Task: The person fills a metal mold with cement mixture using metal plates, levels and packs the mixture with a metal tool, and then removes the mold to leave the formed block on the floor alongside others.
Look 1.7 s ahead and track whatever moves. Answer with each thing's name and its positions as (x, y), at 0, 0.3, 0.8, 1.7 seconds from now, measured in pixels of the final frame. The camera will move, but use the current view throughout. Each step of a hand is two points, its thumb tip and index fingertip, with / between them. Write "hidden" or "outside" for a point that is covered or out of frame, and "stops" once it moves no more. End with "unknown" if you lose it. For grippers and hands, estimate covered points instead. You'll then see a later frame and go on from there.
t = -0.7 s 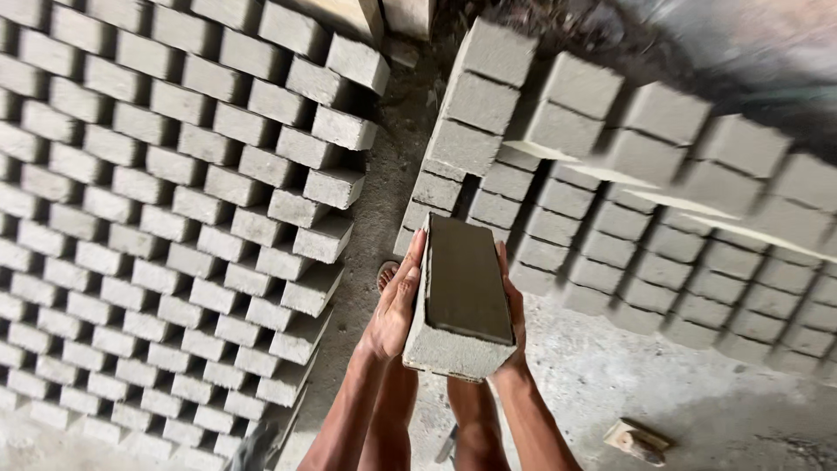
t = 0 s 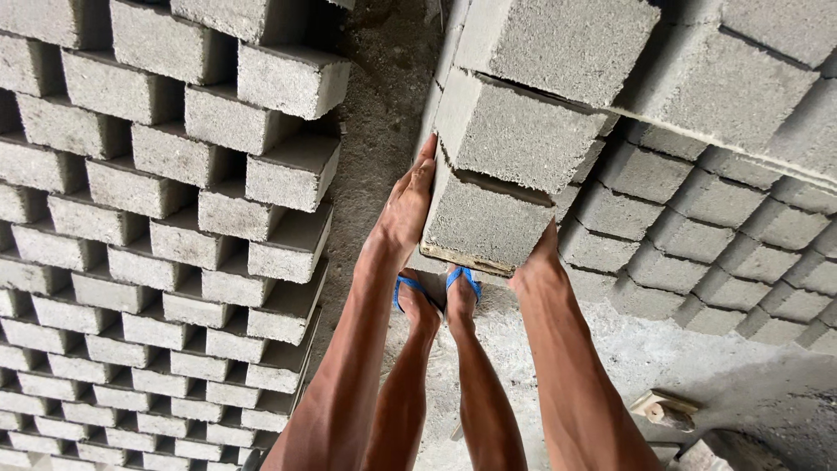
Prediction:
gray cement block: (487, 216) (492, 211) (504, 206) (504, 206)
dark rectangular metal plate: (467, 260) (473, 257) (478, 257) outside
left hand: (427, 169)/(437, 135) (428, 161)/(438, 129) (415, 226)/(415, 198) outside
right hand: (523, 198)/(515, 175) (525, 196)/(517, 178) (490, 231)/(484, 216) outside

